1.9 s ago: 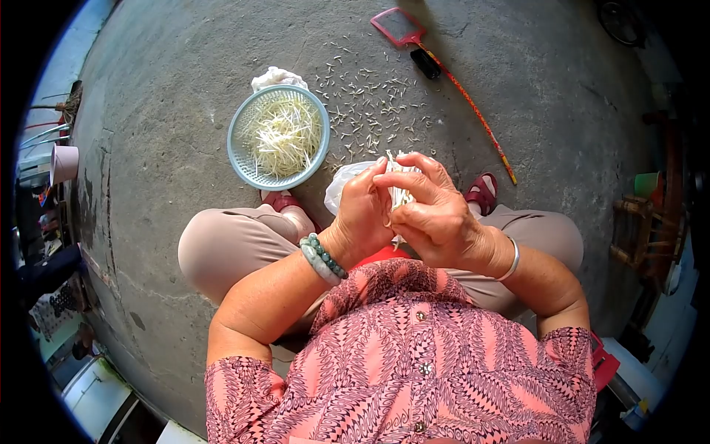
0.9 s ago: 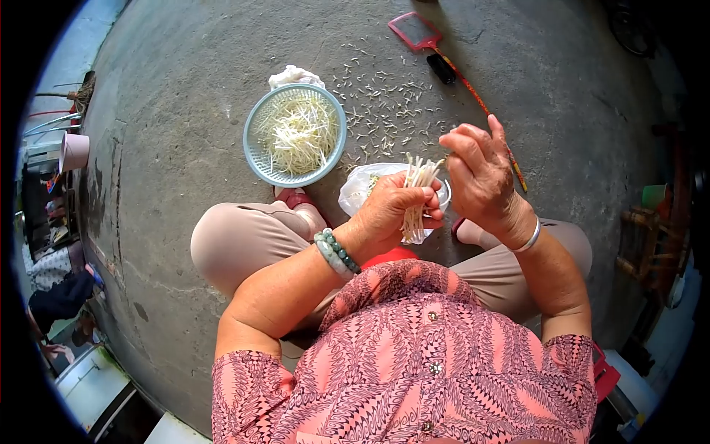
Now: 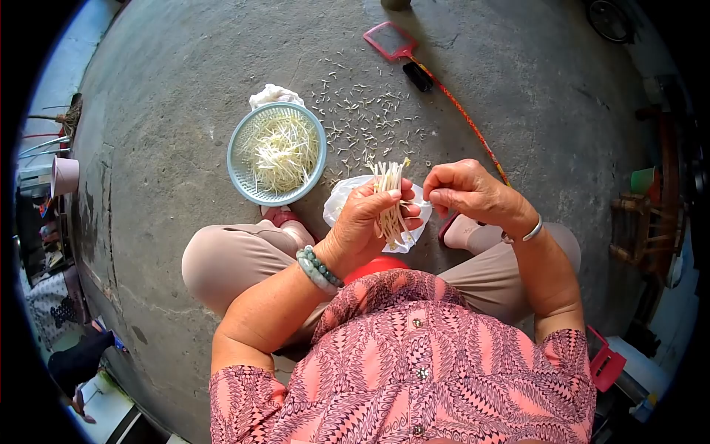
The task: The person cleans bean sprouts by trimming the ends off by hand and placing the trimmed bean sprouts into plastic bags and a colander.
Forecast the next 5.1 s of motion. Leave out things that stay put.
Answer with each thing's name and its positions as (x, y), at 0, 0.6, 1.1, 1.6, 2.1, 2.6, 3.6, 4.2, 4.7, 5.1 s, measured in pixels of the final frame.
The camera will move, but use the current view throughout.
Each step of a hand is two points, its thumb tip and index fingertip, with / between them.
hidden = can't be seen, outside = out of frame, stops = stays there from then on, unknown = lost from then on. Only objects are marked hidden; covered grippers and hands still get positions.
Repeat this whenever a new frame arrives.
bunch of bean sprouts: (389, 202) (398, 210) (392, 184) (405, 185) (403, 187) (399, 181) (404, 195) (410, 204) (395, 186) (390, 181)
left hand: (397, 189)/(407, 184) (404, 196)/(417, 190) (393, 172)/(412, 165) (396, 175)/(418, 163) (411, 186)/(418, 168) (408, 182)/(415, 163) (411, 183)/(418, 178) (419, 195)/(425, 193) (405, 176)/(412, 173) (386, 167)/(405, 157)
right hand: (430, 196)/(431, 201) (420, 180)/(419, 159) (397, 205)/(410, 184) (416, 185)/(404, 179) (412, 196)/(408, 193) (410, 206)/(413, 182) (423, 191)/(427, 186) (430, 190)/(437, 189) (457, 152)/(457, 147) (443, 179)/(439, 171)

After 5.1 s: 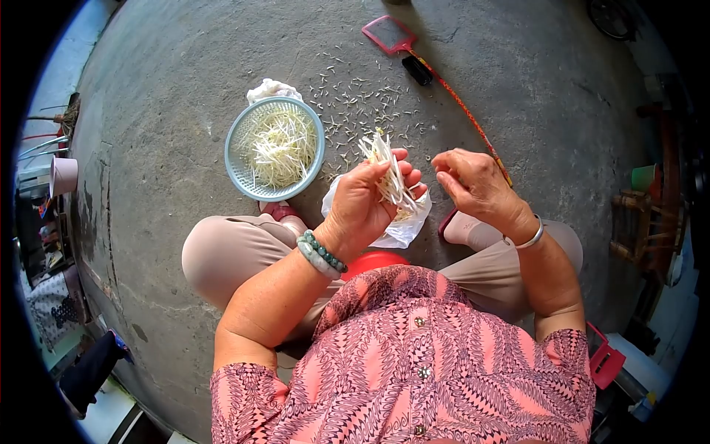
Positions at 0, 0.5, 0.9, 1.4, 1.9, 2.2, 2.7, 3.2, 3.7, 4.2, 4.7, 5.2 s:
bunch of bean sprouts: (388, 175) (389, 170) (393, 177) (381, 176) (363, 155) (347, 156) (351, 151) (347, 136) (266, 113) (237, 108) (286, 111) (346, 181)
light blue plastic colander: (275, 149) (275, 149) (275, 149) (275, 149) (275, 149) (275, 149) (275, 149) (275, 149) (275, 149) (264, 147) (343, 132) (347, 134)
left hand: (385, 162)/(404, 151) (378, 154)/(397, 142) (392, 170)/(405, 154) (383, 170)/(392, 156) (367, 156)/(372, 141) (350, 155)/(354, 137) (353, 148)/(356, 138) (348, 136)/(356, 127) (258, 110)/(274, 86) (230, 102)/(242, 84) (283, 107)/(294, 89) (350, 173)/(358, 151)
right hand: (443, 174)/(439, 165) (431, 203)/(421, 204) (445, 170)/(442, 170) (436, 157)/(435, 151) (568, 145)/(558, 149) (516, 237)/(514, 240) (432, 216)/(430, 222) (436, 216)/(434, 222) (532, 151)/(532, 158) (313, 150)/(316, 154) (398, 144)/(398, 147) (410, 138)/(401, 135)

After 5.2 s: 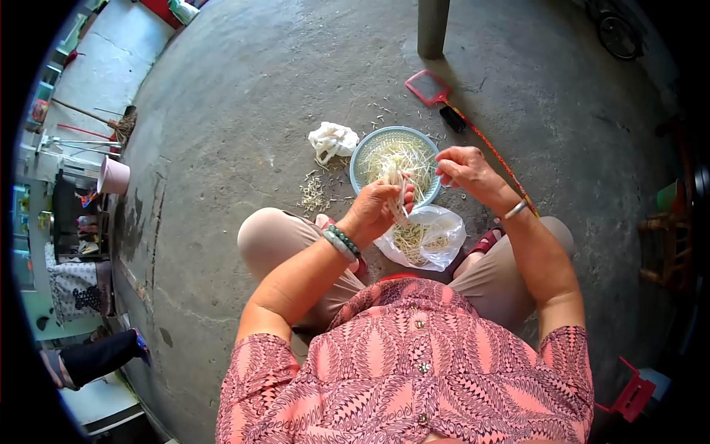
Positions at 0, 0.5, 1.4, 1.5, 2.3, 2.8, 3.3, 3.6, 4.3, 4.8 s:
bunch of bean sprouts: (396, 194) (355, 140) (386, 135) (392, 139) (409, 163) (400, 152) (423, 141) (426, 143) (470, 154) (476, 164)
light blue plastic colander: (396, 168) (396, 168) (490, 174) stops
red long-handled fly swatter: (472, 128) (472, 128) (472, 128) (472, 128) (472, 128) (472, 128) (472, 128) (472, 128) (472, 128) (486, 133)
left hand: (400, 187)/(405, 174) (355, 136)/(361, 126) (386, 129)/(392, 120) (395, 135)/(400, 125) (413, 165)/(420, 156) (405, 151)/(410, 147) (428, 143)/(432, 140) (431, 143)/(435, 140) (466, 147)/(477, 150) (469, 153)/(485, 162)
right hand: (442, 163)/(436, 163) (440, 174)/(450, 168) (506, 206)/(509, 208) (515, 193)/(524, 193) (500, 119)/(493, 120) (533, 186)/(533, 190) (532, 194)/(530, 204) (535, 195)/(536, 201) (538, 218)/(539, 217) (535, 220)/(537, 216)

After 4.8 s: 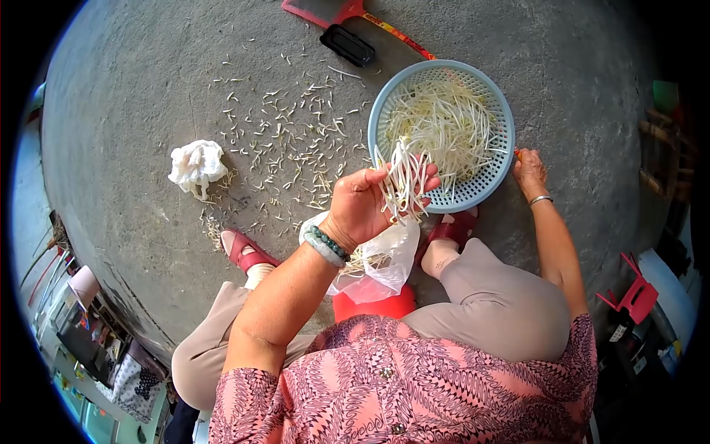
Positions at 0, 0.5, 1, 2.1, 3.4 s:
red long-handled fly swatter: (413, 44) (415, 44) (413, 45) hidden outside
left hand: (383, 169)/(423, 157) (391, 167)/(431, 159) (433, 183)/(407, 145) (200, 347)/(202, 305) (235, 328)/(238, 317)
right hand: (519, 163)/(521, 156) (517, 165)/(519, 156) (518, 162)/(516, 153) (615, 235)/(616, 244) (555, 222)/(559, 228)

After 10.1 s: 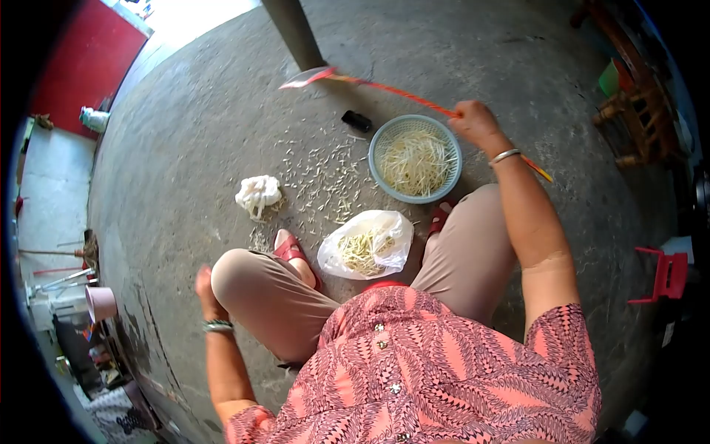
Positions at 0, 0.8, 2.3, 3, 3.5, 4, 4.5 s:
red long-handled fly swatter: (405, 94) (444, 124) stops
left hand: (212, 271)/(217, 266) (372, 251)/(371, 251) (365, 237)/(363, 225) (382, 238)/(379, 230) (359, 245)/(357, 243) (363, 246)/(361, 245) (370, 249)/(366, 244)
right hand: (455, 119)/(458, 120) (436, 162)/(432, 149) (380, 200)/(379, 193) (369, 195)/(362, 189) (365, 198)/(361, 189) stops

